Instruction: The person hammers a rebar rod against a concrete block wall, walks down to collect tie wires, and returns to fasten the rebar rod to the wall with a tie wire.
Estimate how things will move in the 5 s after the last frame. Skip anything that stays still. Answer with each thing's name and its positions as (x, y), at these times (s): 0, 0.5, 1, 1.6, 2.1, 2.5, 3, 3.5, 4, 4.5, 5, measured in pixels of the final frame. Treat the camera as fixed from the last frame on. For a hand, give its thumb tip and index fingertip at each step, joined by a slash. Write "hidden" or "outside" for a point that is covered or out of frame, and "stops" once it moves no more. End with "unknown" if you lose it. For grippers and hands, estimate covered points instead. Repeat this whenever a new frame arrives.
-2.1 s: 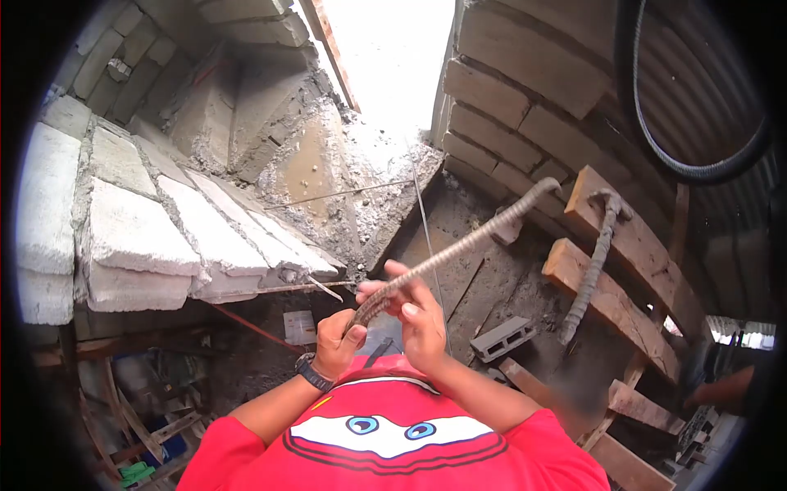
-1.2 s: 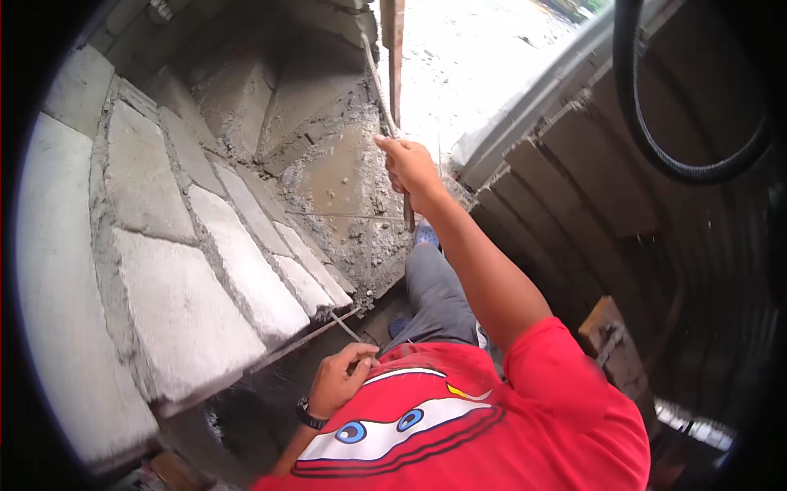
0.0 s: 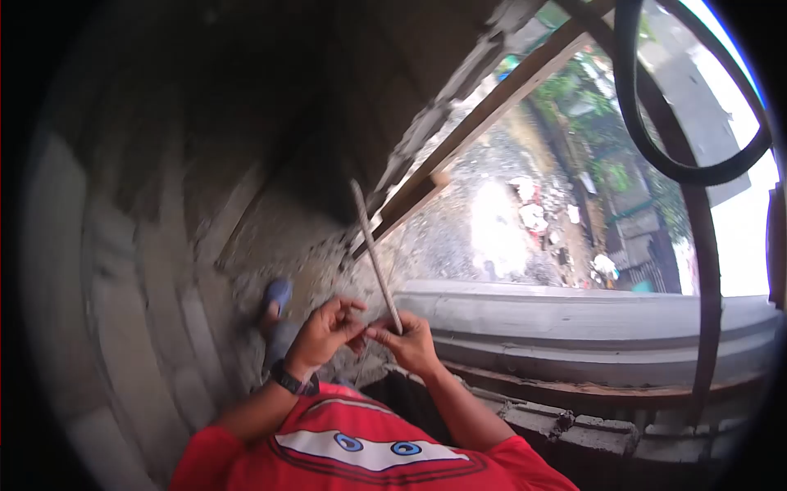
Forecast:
rebar tying hook with loop handle: (378, 273) (355, 104) (372, 29) (412, 45) (415, 41) (428, 30) (426, 42) (512, 109) (546, 71) (506, 55) (455, 15)
bunch of thin tie wires: (362, 344) (320, 168) hidden hidden (405, 56) (359, 120) (405, 94) hidden hidden hidden (429, 56)
left hand: (359, 321)/(363, 305) (325, 119)/(343, 147) (368, 126)/(375, 123) (392, 81)/(392, 98) (390, 62)/(403, 97) (380, 57)/(395, 66) (412, 85)/(419, 82) outside (485, 77)/(506, 97) (473, 105)/(485, 103) (435, 58)/(434, 54)
right hand: (369, 329)/(372, 327) (349, 139)/(351, 154) (362, 59)/(373, 69) (393, 83)/(407, 85) (399, 77)/(415, 86) (412, 66)/(430, 89) (425, 70)/(446, 106) (522, 88)/(519, 126) (539, 103)/(548, 162) (502, 103)/(494, 114) (460, 48)/(450, 75)

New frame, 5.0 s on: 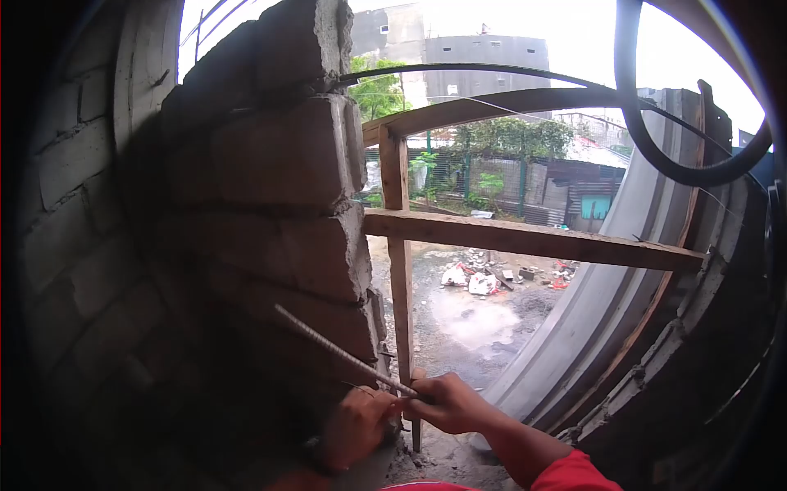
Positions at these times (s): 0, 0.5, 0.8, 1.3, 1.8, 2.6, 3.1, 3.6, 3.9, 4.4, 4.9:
rebar tying hook with loop handle: (375, 373) (427, 324) (550, 71) (513, 79) (518, 74) (518, 76) (514, 82) stops
bunch of thin tie wires: (393, 408) (370, 375) (340, 409) (311, 430) (302, 397) hidden hidden hidden hidden hidden hidden
single thin tie wire: hidden hidden (329, 370) (302, 398) (283, 335) (341, 79) (320, 142) (330, 85) (343, 80) (338, 87) (345, 87)
left hand: (397, 406)/(393, 404) (351, 366)/(370, 382) (311, 368)/(332, 375) (283, 395)/(303, 400) (268, 349)/(288, 346) (336, 66)/(339, 71) (318, 144)/(320, 148) (327, 65)/(331, 72) (347, 59)/(350, 64) (342, 73)/(349, 73) (347, 81)/(348, 75)
right hand: (404, 399)/(407, 402) (427, 338)/(417, 352) (508, 88)/(504, 103) (482, 54)/(478, 63) (482, 56)/(481, 66) (485, 57)/(477, 70) (486, 57)/(474, 68) (487, 60)/(476, 70) (489, 59)/(481, 69) (485, 63)/(478, 73) (483, 63)/(477, 82)

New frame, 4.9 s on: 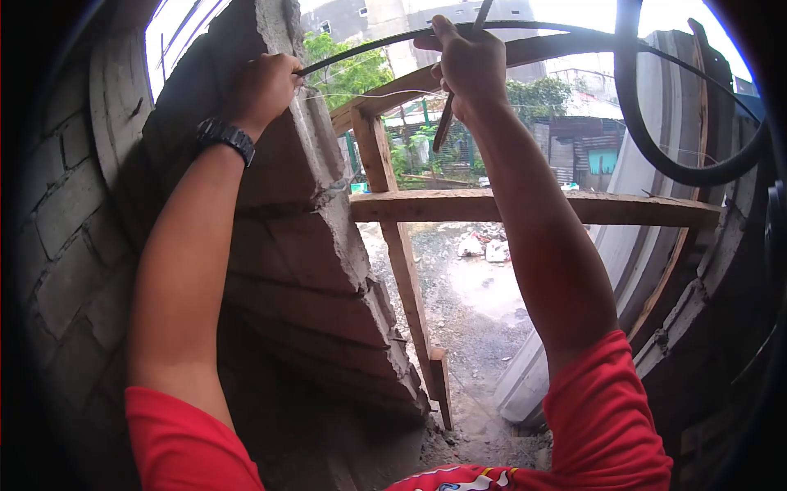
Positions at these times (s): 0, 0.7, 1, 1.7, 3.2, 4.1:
rebar tying hook with loop handle: (473, 34) (471, 52) (501, 75) (434, 311) (369, 201) (377, 196)
left hand: (298, 72)/(300, 65) (300, 74)/(302, 64) (297, 72)/(300, 65) (302, 75)/(303, 64) (302, 70)/(300, 67) (294, 87)/(294, 102)
right hand: (436, 21)/(435, 42) (445, 27)/(425, 47) (517, 40)/(486, 41) (458, 321)/(442, 322) (372, 206)/(355, 218) (370, 207)/(368, 217)

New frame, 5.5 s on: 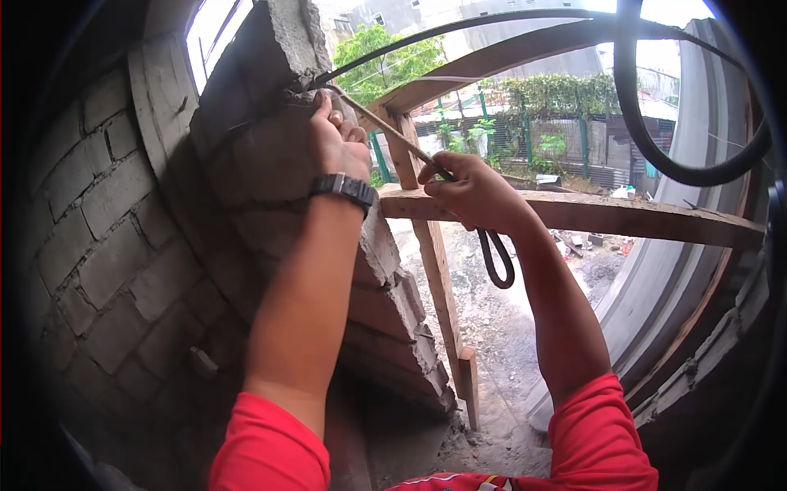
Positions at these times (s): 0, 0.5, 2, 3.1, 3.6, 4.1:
rebar tying hook with loop handle: (428, 162) (421, 161) (400, 180) (411, 176) (405, 180) (395, 191)
left hand: (322, 93)/(329, 98) (327, 95)/(343, 109) (329, 98)/(346, 86) (331, 83)/(359, 92) (322, 86)/(349, 101) (317, 96)/(350, 87)
right hand: (429, 185)/(425, 181) (426, 191)/(424, 185) (425, 207)/(420, 229) (423, 210)/(428, 219) (419, 215)/(428, 210) (431, 243)/(447, 243)

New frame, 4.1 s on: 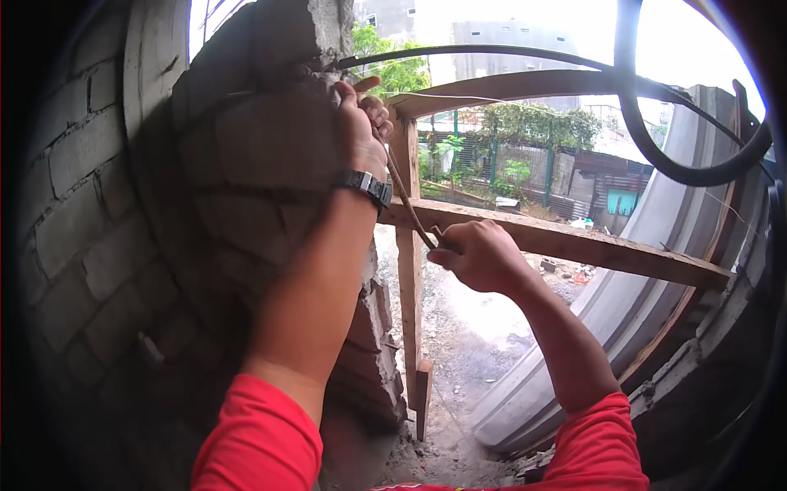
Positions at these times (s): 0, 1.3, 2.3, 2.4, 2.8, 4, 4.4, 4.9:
rebar tying hook with loop handle: (403, 196) (390, 197) (414, 195) (407, 197) (380, 195) (444, 177) (475, 134) (482, 126)
bunch of thin tie wires: hidden hidden hidden hidden hidden (316, 26) (295, 24) (289, 22)
single thin tie wire: (327, 70) (343, 70) (342, 67) (342, 68) (342, 69) hidden hidden hidden
left hand: (340, 79)/(376, 79) (362, 130)/(331, 103) (342, 77)/(322, 52) (345, 77)/(329, 48) (342, 78)/(334, 44) (351, 72)/(348, 52) (354, 69)/(350, 51) (351, 65)/(350, 51)
right hand: (435, 256)/(448, 257) (393, 242)/(398, 247) (436, 237)/(431, 274) (420, 244)/(417, 282) (383, 243)/(383, 266) (465, 217)/(472, 232) (512, 172)/(527, 187) (521, 157)/(534, 159)

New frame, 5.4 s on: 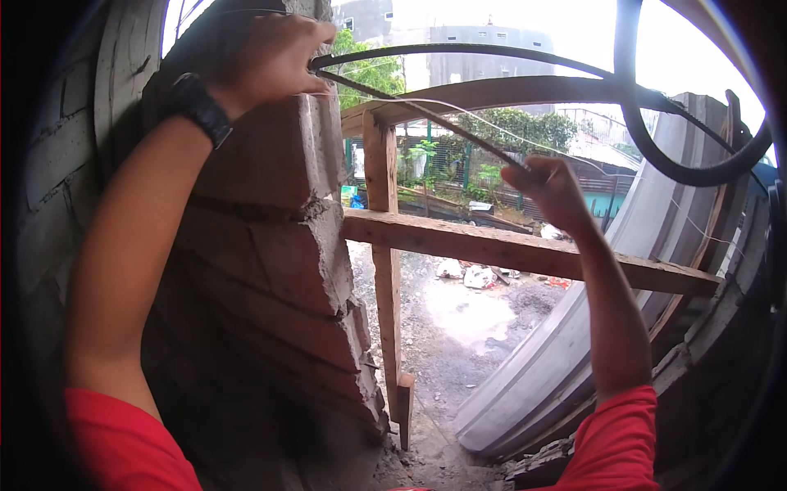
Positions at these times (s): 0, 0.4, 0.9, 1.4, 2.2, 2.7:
rebar tying hook with loop handle: (461, 133) (452, 133) (493, 114) (547, 375) outside hidden
bunch of thin tie wires: (252, 12) (104, 82) hidden hidden hidden hidden
left hand: (326, 63)/(330, 31) (241, 11)/(236, 5) (154, 288)/(162, 290) (376, 440)/(377, 438) (604, 475)/outside (653, 300)/(643, 249)
right hand: (502, 173)/(523, 193) (490, 176)/(502, 192) (515, 167)/(524, 180) (571, 401)/(585, 406) outside unknown

